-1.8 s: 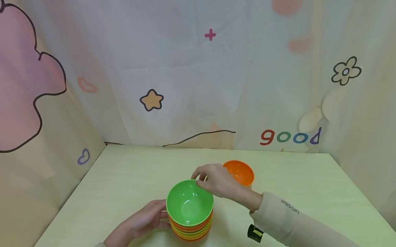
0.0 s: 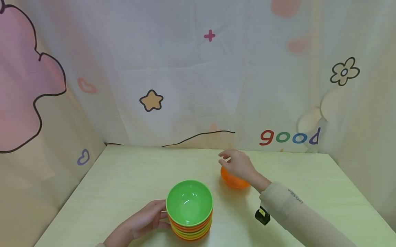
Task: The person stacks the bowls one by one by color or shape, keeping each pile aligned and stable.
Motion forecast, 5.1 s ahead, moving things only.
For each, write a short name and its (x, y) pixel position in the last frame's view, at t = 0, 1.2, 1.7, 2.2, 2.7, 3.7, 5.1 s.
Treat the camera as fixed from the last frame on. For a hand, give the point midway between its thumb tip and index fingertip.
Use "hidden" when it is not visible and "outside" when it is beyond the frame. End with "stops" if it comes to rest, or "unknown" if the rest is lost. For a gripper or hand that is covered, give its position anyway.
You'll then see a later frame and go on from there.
orange plastic bowl: (237, 176) (237, 176) (237, 175) (237, 175) (238, 174) (239, 173) (227, 167)
right hand: (219, 157) (243, 160) (243, 164) (244, 166) (245, 167) (246, 165) (233, 156)

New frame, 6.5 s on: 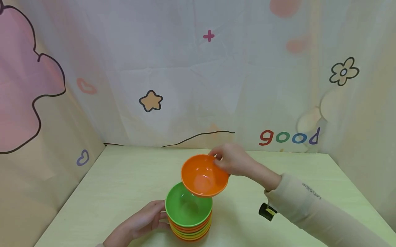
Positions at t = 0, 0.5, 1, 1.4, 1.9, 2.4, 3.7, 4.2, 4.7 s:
orange plastic bowl: (205, 176) (196, 184) (191, 192) (190, 195) (189, 199) stops
right hand: (212, 159) (203, 165) (198, 170) (197, 173) (197, 175) (197, 176) stops

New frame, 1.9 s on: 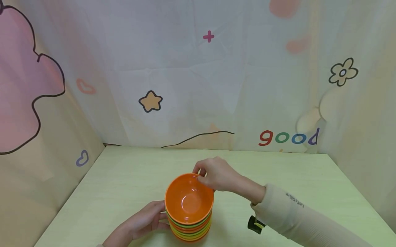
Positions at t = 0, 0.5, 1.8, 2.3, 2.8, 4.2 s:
left hand: (180, 198) (180, 198) (180, 198) (180, 197) (180, 197) (180, 172)
right hand: (197, 175) (197, 176) (196, 177) (195, 178) (195, 178) (209, 164)

